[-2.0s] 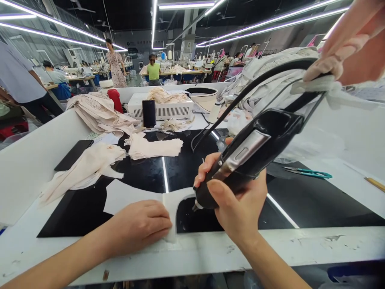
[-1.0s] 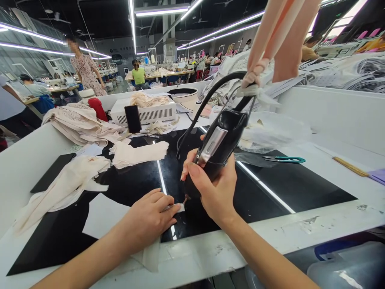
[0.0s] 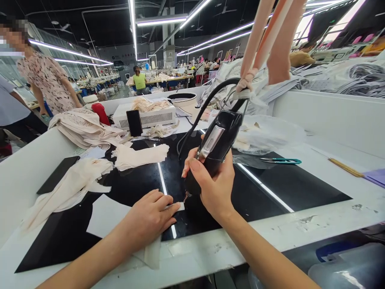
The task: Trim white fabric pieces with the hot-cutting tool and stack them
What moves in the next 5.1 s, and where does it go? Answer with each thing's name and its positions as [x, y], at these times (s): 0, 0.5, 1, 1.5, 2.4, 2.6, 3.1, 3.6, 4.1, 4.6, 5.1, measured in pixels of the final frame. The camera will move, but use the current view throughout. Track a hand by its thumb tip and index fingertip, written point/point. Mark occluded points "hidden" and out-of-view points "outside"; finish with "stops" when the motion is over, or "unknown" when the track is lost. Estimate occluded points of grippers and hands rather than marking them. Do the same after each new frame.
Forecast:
black hot-cutting tool: [214, 147] [207, 148] [212, 157] [216, 159] [201, 151] [199, 150] [210, 150] [205, 155] [217, 156] [219, 163] [216, 165]
white fabric piece: [115, 217] [115, 217] [116, 216] [115, 216] [122, 217] [122, 216] [122, 217] [122, 217] [121, 216] [128, 215] [128, 209]
left hand: [175, 216]/[179, 205] [175, 215]/[180, 207] [175, 215]/[180, 207] [166, 215]/[171, 218] [166, 214]/[171, 218] [167, 215]/[171, 219] [165, 215]/[171, 219] [165, 216]/[172, 218] [162, 216]/[172, 218] [144, 226]/[161, 228] [148, 218]/[158, 225]
right hand: [185, 157]/[199, 152] [185, 158]/[197, 153] [186, 162]/[196, 159] [185, 167]/[200, 161] [174, 160]/[190, 146] [175, 159]/[190, 144] [183, 158]/[196, 149] [178, 165]/[191, 150] [187, 164]/[201, 149] [184, 174]/[201, 155] [180, 179]/[199, 160]

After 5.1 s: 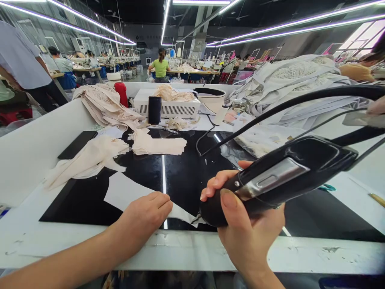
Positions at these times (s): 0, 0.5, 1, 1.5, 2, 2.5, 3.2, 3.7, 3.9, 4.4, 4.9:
black hot-cutting tool: [274, 178] [267, 179] [243, 163] [228, 158] [236, 166] [227, 157] [228, 160] [230, 149] [236, 151] [255, 158] [271, 170]
white fabric piece: [137, 194] [142, 198] [143, 201] [144, 201] [144, 200] [144, 198] [144, 199] [165, 206] [169, 199] [162, 211] [161, 198]
left hand: [155, 208]/[166, 217] [184, 253]/[180, 214] [186, 261]/[182, 218] [186, 261]/[182, 219] [181, 255]/[175, 219] [180, 256]/[175, 218] [181, 256]/[176, 218] [158, 214]/[158, 218] [158, 215]/[158, 215] [146, 201]/[152, 211] [178, 226]/[178, 234]
right hand: [218, 182]/[242, 166] [215, 182]/[235, 167] [204, 167]/[218, 154] [194, 160]/[209, 158] [191, 171]/[211, 167] [189, 161]/[207, 152] [191, 164]/[210, 150] [195, 152]/[211, 143] unknown

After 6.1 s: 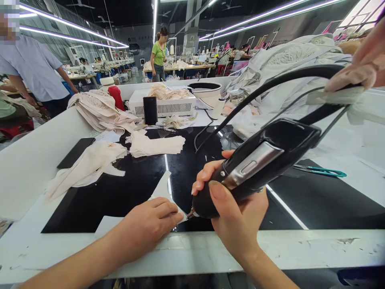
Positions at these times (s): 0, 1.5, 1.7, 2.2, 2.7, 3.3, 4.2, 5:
black hot-cutting tool: hidden [209, 152] [215, 154] [213, 155] [210, 147] [196, 146] [201, 147] [187, 142]
white fabric piece: [159, 195] [168, 206] [170, 208] [150, 241] [151, 238] [156, 236] [154, 230] [157, 231]
left hand: [176, 220]/[184, 220] [176, 229]/[185, 218] [177, 228]/[178, 214] [170, 216]/[172, 210] [169, 215]/[174, 209] [170, 218]/[175, 208] [162, 203]/[169, 199] [164, 209]/[172, 203]
right hand: [210, 175]/[223, 162] [186, 158]/[203, 152] [190, 163]/[207, 148] [187, 162]/[205, 154] [187, 156]/[203, 151] [179, 153]/[192, 149] [181, 157]/[198, 151] [177, 148]/[193, 144]

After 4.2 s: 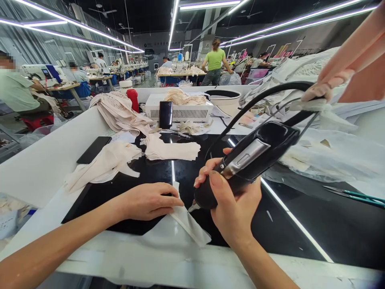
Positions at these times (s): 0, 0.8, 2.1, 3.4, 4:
black hot-cutting tool: [245, 162] [224, 154] [284, 156] [287, 128] [287, 128]
white fabric piece: [165, 237] [167, 238] [161, 247] [172, 158] [170, 149]
left hand: [175, 210]/[181, 207] [176, 216]/[183, 211] [192, 218]/[190, 216] [155, 151]/[149, 152] [152, 151]/[156, 152]
right hand: [205, 167]/[222, 162] [201, 156]/[216, 153] [229, 157]/[244, 152] unknown

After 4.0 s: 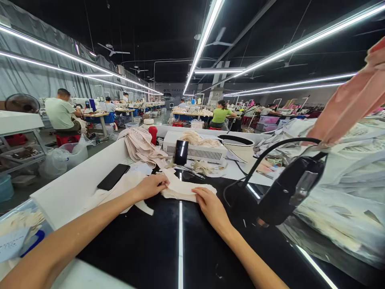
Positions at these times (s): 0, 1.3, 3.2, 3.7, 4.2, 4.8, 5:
black hot-cutting tool: [292, 190] [292, 190] [292, 190] [292, 190] [341, 226] [303, 230] [291, 223]
white fabric piece: hidden [134, 187] [179, 256] [203, 278] outside outside outside
left hand: [164, 187]/[168, 188] [128, 189]/[126, 183] [187, 230]/[186, 234] [198, 279]/[199, 280] [203, 288]/outside [209, 286]/outside [211, 282]/outside
right hand: [197, 194]/[189, 191] [182, 228]/[171, 227] [190, 281]/outside [256, 273]/[256, 279] [279, 214]/[281, 202] [251, 210]/[268, 216] [246, 208]/[263, 214]

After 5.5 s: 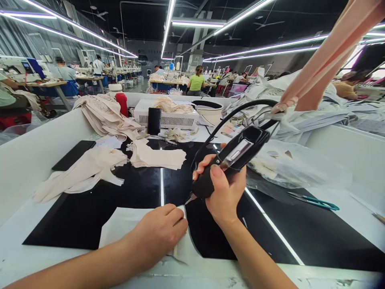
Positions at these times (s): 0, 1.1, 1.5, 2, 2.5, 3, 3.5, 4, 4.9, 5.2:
black hot-cutting tool: [230, 161] [228, 161] [226, 162] [227, 161] [227, 160] [231, 161] [227, 160] [224, 159] [221, 160] [219, 162]
left hand: [176, 221]/[176, 235] [180, 223]/[176, 234] [179, 221]/[179, 229] [178, 224]/[183, 217] stops
right hand: [206, 161]/[217, 159] [207, 163]/[214, 158] [204, 164]/[213, 161] [202, 164]/[213, 156] [202, 164]/[213, 157] [205, 161]/[215, 155] [201, 163]/[211, 156] [199, 163]/[209, 161] [194, 165]/[206, 162] [197, 163]/[207, 153]

